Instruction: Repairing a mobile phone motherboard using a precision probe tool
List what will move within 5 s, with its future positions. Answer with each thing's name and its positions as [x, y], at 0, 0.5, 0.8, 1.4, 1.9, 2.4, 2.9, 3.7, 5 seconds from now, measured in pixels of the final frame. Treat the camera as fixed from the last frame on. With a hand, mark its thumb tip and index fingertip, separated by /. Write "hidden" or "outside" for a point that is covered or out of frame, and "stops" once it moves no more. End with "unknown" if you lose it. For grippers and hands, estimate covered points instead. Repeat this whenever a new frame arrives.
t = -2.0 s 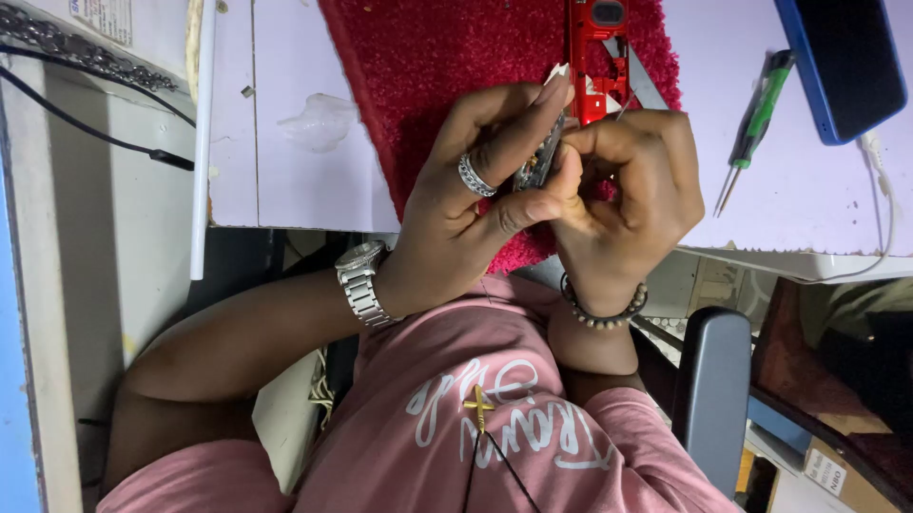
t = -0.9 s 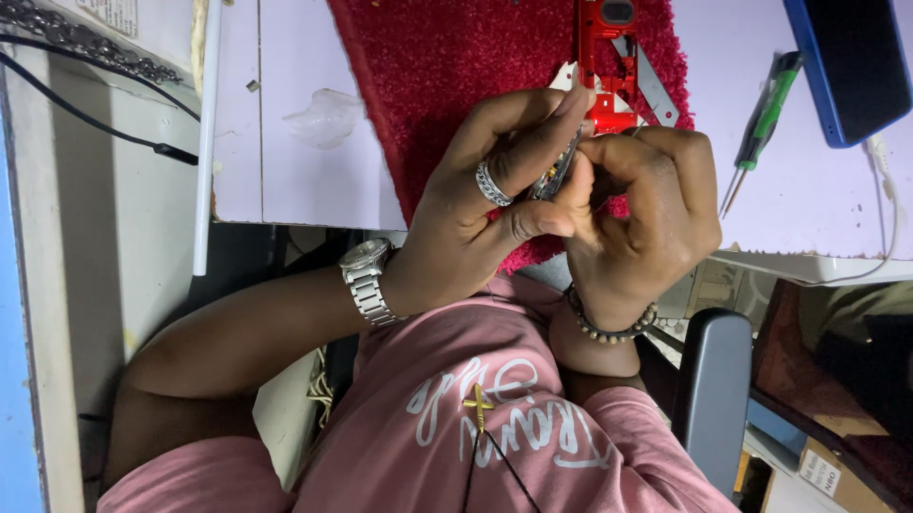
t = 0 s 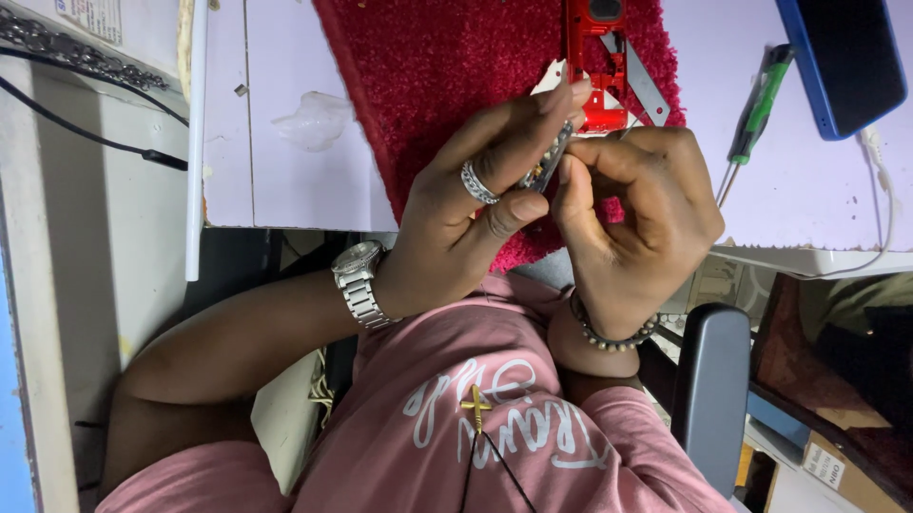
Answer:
opened phone with exposed blue motherboard: [548, 158] [556, 178] [521, 134] [495, 95] [502, 97] [500, 105] [491, 109] stops
thin metal probe tool: hidden hidden hidden [615, 4] [603, 17] outside [598, 3] [589, 7] [586, 13]
left hand: [535, 200]/[568, 101] [544, 219]/[582, 127] [534, 139]/[530, 27] [506, 72]/outside [515, 84]/[535, 55] [514, 89]/[532, 44] [501, 101]/[523, 59] [499, 100]/[516, 41] [495, 93]/[514, 47]
right hand: [573, 146]/[576, 148] [582, 144]/[585, 164] [588, 100]/[590, 108] outside outside outside outside outside outside

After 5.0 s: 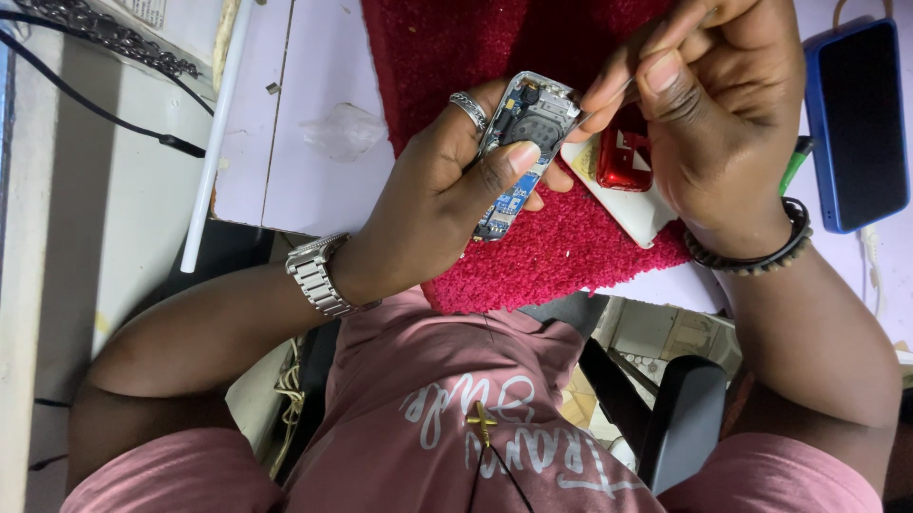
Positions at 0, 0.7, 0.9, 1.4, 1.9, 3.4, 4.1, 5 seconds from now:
opened phone with exposed blue motherboard: [519, 155] [508, 122] [510, 126] [534, 146] [533, 162] [528, 142] [522, 137] [509, 137]
left hand: [526, 152]/[549, 104] [520, 148]/[529, 51] [518, 157]/[531, 57] [524, 173]/[555, 87] [525, 178]/[562, 102] [524, 165]/[550, 81] [528, 156]/[547, 72] [515, 140]/[504, 42]
right hand: [651, 61]/[669, 47] [627, 73]/[615, 67] [574, 137]/[561, 134] [553, 141]/[562, 144] [563, 144]/[571, 157] [553, 136]/[562, 150] [556, 133]/[564, 147] [559, 124]/[564, 136]

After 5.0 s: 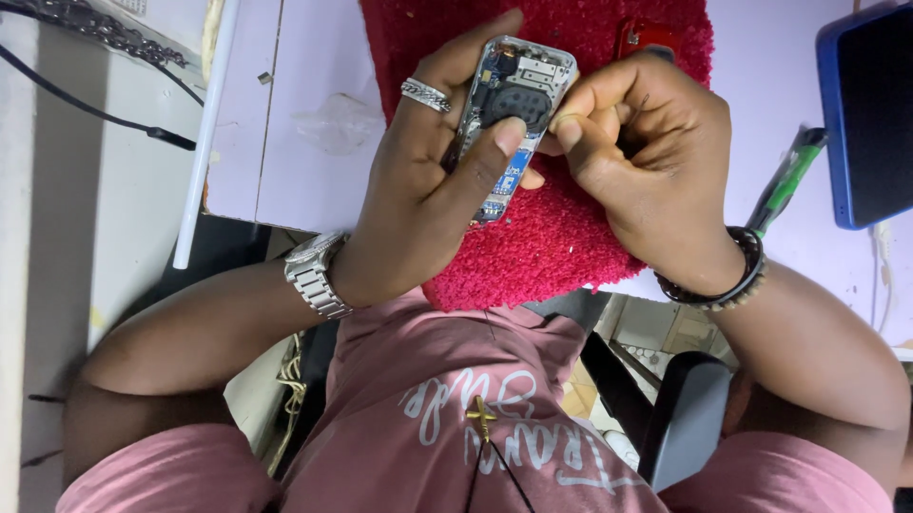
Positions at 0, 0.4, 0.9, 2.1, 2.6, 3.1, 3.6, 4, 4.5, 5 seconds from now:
opened phone with exposed blue motherboard: [511, 128] [503, 122] [511, 122] [518, 125] [517, 126] [518, 126] [520, 126] [519, 125] [518, 124] [488, 134]
left hand: [517, 132]/[506, 26] [512, 131]/[511, 40] [520, 143]/[529, 52] [530, 142]/[542, 57] [531, 146]/[541, 57] [531, 144]/[540, 60] [530, 146]/[541, 62] [529, 146]/[540, 59] [530, 143]/[538, 57] [499, 132]/[485, 57]
right hand: [563, 114]/[569, 127] [726, 34]/[668, 21] [697, 71]/[711, 51] [675, 50]/[688, 41] [688, 49]/[692, 39] [667, 53]/[683, 46] [691, 47]/[696, 37] [687, 56]/[705, 48] [682, 56]/[695, 42] [582, 97]/[616, 91]

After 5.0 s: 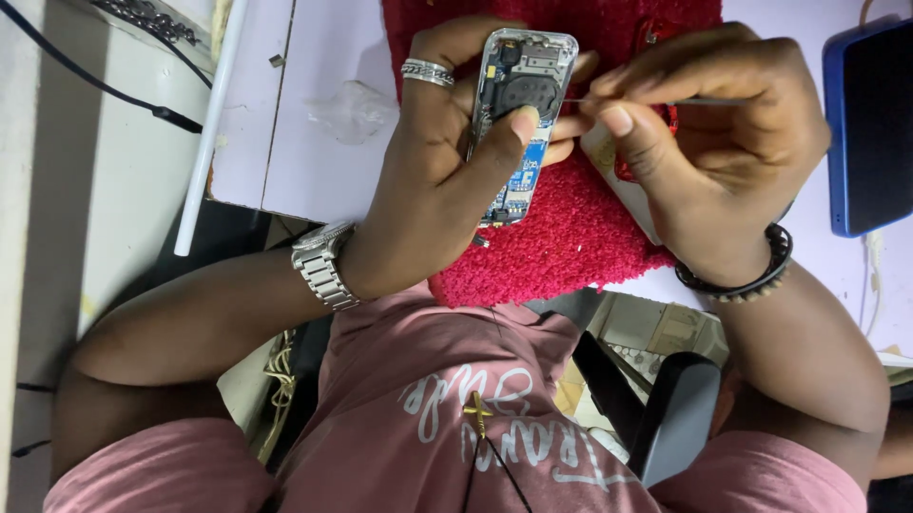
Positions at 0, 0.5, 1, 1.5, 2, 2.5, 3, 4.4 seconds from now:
thin metal probe tool: [659, 101] [642, 154] [629, 165] [627, 167] [628, 164] [628, 167] [634, 169] [628, 163]
left hand: [531, 125]/[516, 48] [526, 120]/[518, 28] [529, 123]/[524, 38] [529, 123]/[527, 35] [530, 125]/[525, 34] [529, 127]/[531, 37] [534, 129]/[537, 44] [537, 130]/[541, 40]
right hand: [610, 94]/[645, 90] [586, 123]/[590, 139] [574, 131]/[593, 151] [570, 132]/[598, 152] [580, 130]/[616, 143] [577, 139]/[612, 150] [577, 148]/[601, 154] [565, 141]/[590, 170]

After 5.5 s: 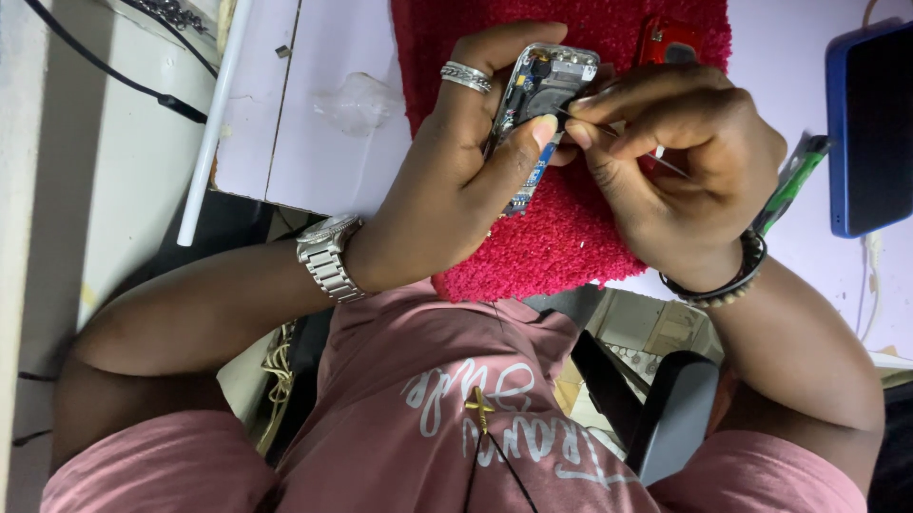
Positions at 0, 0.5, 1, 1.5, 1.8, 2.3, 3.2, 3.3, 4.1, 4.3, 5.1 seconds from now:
opened phone with exposed blue motherboard: [538, 128] [517, 132] [519, 183] [539, 189] [536, 180] [536, 174] [540, 177] [541, 175] [531, 187] stops
thin metal probe tool: [636, 147] [864, 112] [735, 178] [637, 229] [627, 219] [611, 205] [616, 205] stops
left hand: [548, 122]/[554, 37] [479, 70]/[540, 24] [506, 107]/[576, 91] [533, 111]/[604, 96] [520, 108]/[581, 98] [533, 116]/[558, 89] [553, 147]/[566, 86] [556, 147]/[569, 84] [548, 153]/[560, 89] [551, 155]/[560, 92] [555, 161]/[568, 95]
right hand: [578, 129]/[614, 156] [841, 153]/[861, 179] [800, 290]/[912, 339] [666, 236]/[676, 236] [608, 222]/[635, 238] [628, 209]/[657, 230] [626, 206]/[660, 225] [628, 204]/[660, 223] [617, 205]/[648, 229] stops

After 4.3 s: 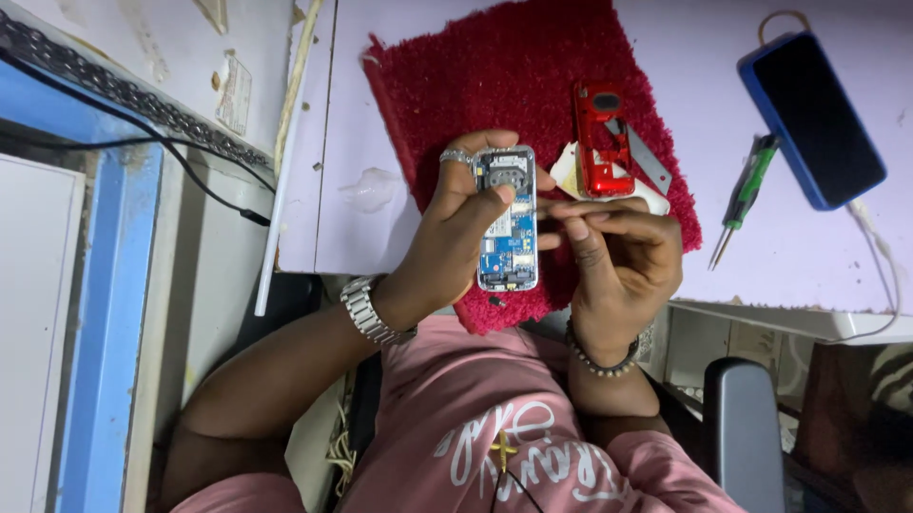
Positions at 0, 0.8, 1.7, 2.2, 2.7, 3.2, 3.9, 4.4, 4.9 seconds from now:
right hand: [572, 217]/[599, 226] [570, 216]/[595, 226] [564, 220]/[587, 236] [560, 225]/[581, 241] [568, 227]/[590, 243] [568, 225]/[592, 238] [577, 223]/[602, 238] [605, 228]/[615, 229] [593, 233]/[590, 234]

